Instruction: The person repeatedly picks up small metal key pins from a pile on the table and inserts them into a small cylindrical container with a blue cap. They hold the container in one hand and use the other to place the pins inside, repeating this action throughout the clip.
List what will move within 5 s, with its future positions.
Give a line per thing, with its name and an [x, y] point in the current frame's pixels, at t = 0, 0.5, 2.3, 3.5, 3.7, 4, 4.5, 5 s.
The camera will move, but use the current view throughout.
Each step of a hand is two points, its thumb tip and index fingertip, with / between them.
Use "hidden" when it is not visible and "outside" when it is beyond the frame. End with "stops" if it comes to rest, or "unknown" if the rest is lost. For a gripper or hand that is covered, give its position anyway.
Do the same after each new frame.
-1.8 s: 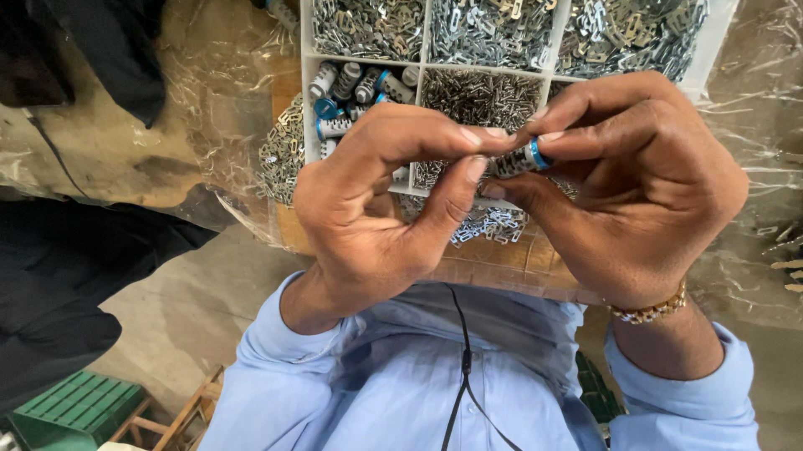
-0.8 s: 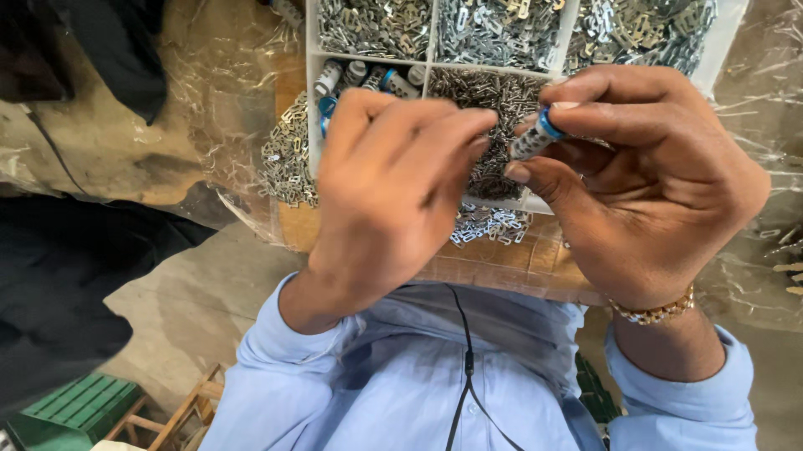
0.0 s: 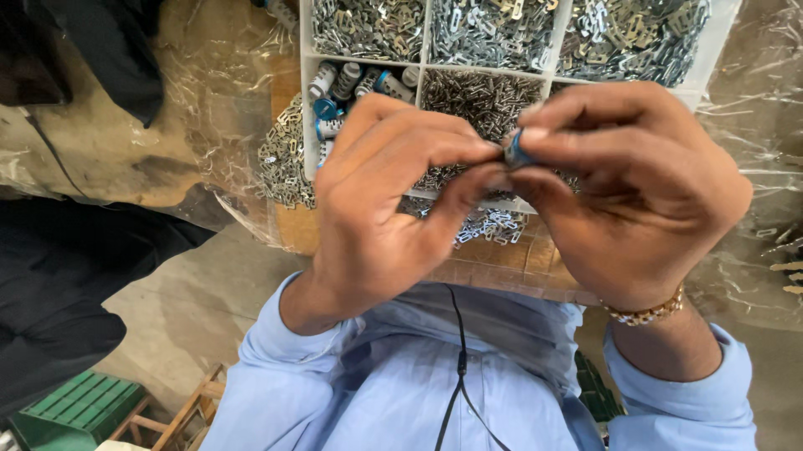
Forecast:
small grey slotted cylinder with blue cap: [516, 150] [530, 143] [571, 298] [671, 295] [623, 339] [534, 328] [494, 326] [489, 305]
left hand: [499, 158]/[485, 141] [494, 158]/[485, 147] [501, 48]/[496, 28] [477, 288]/[503, 267] [474, 281]/[507, 258] [410, 282]/[425, 263] [401, 263]/[383, 211] [378, 269]/[381, 267]
right hand: [517, 157]/[543, 132] [520, 148]/[565, 117] [550, 313]/[588, 291] [637, 313]/[694, 292] [591, 354]/[641, 326] [522, 350]/[552, 316] [484, 339]/[500, 306] [479, 324]/[499, 285]

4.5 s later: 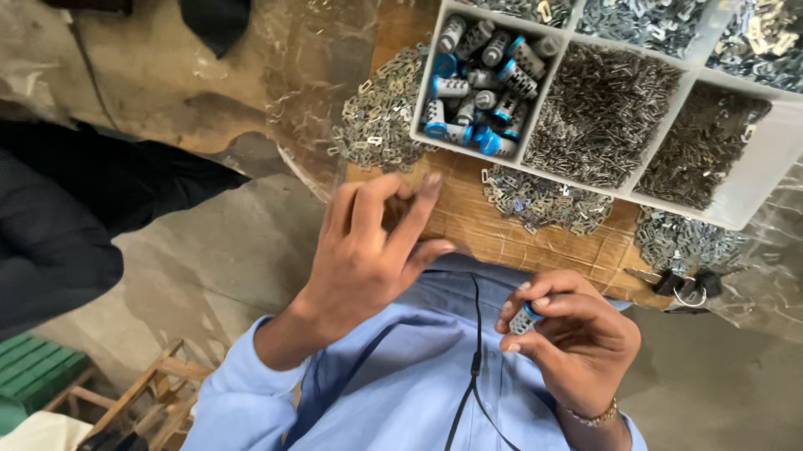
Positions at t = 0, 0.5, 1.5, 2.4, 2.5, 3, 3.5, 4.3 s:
small grey slotted cylinder with blue cap: [524, 318] [522, 298] [526, 310] [477, 329] [501, 303] [504, 313] [505, 292] [496, 324]
left hand: [441, 245]/[434, 190] [419, 248]/[431, 245] [459, 266]/[477, 253] [478, 320]/[487, 293] [476, 285]/[479, 249] [447, 244]/[428, 184] [468, 278]/[470, 268] [425, 227]/[424, 196]
right hand: [511, 331]/[535, 299] [508, 315]/[535, 279] [517, 325]/[541, 292] [483, 330]/[495, 300] [490, 326]/[506, 295] [498, 333]/[516, 300] [496, 315]/[518, 275] [485, 339]/[503, 302]

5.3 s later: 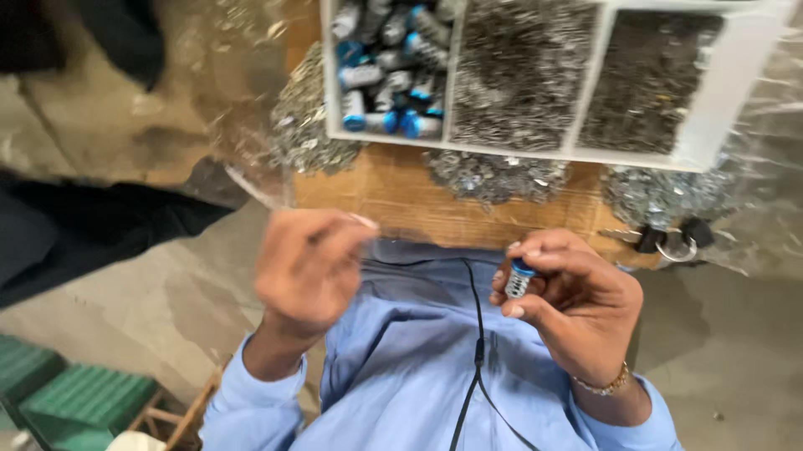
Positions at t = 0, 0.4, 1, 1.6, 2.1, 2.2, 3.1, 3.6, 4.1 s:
small grey slotted cylinder with blue cap: [518, 279] [521, 283] [581, 324] [530, 289] [540, 295] [548, 303] [488, 321] [616, 286] [483, 337]
black-headed keys on a ring: [673, 239] [673, 239] [673, 239] [673, 239] [673, 239] [673, 239] [673, 239] [466, 247] [418, 364]
left hand: [372, 235]/[377, 226] [502, 309]/[520, 290] [544, 261]/[573, 199] [504, 300]/[517, 292] [479, 261]/[479, 225] [478, 248]/[485, 222] [500, 332]/[506, 301] [516, 280]/[513, 251] [452, 349]/[472, 334]
right hand: [509, 298]/[528, 255] [514, 301]/[528, 266] [565, 340]/[591, 305] [518, 309]/[542, 271] [529, 319]/[545, 276] [532, 321]/[552, 279] [498, 354]/[502, 302] [619, 298]/[611, 280] [477, 323]/[477, 287]

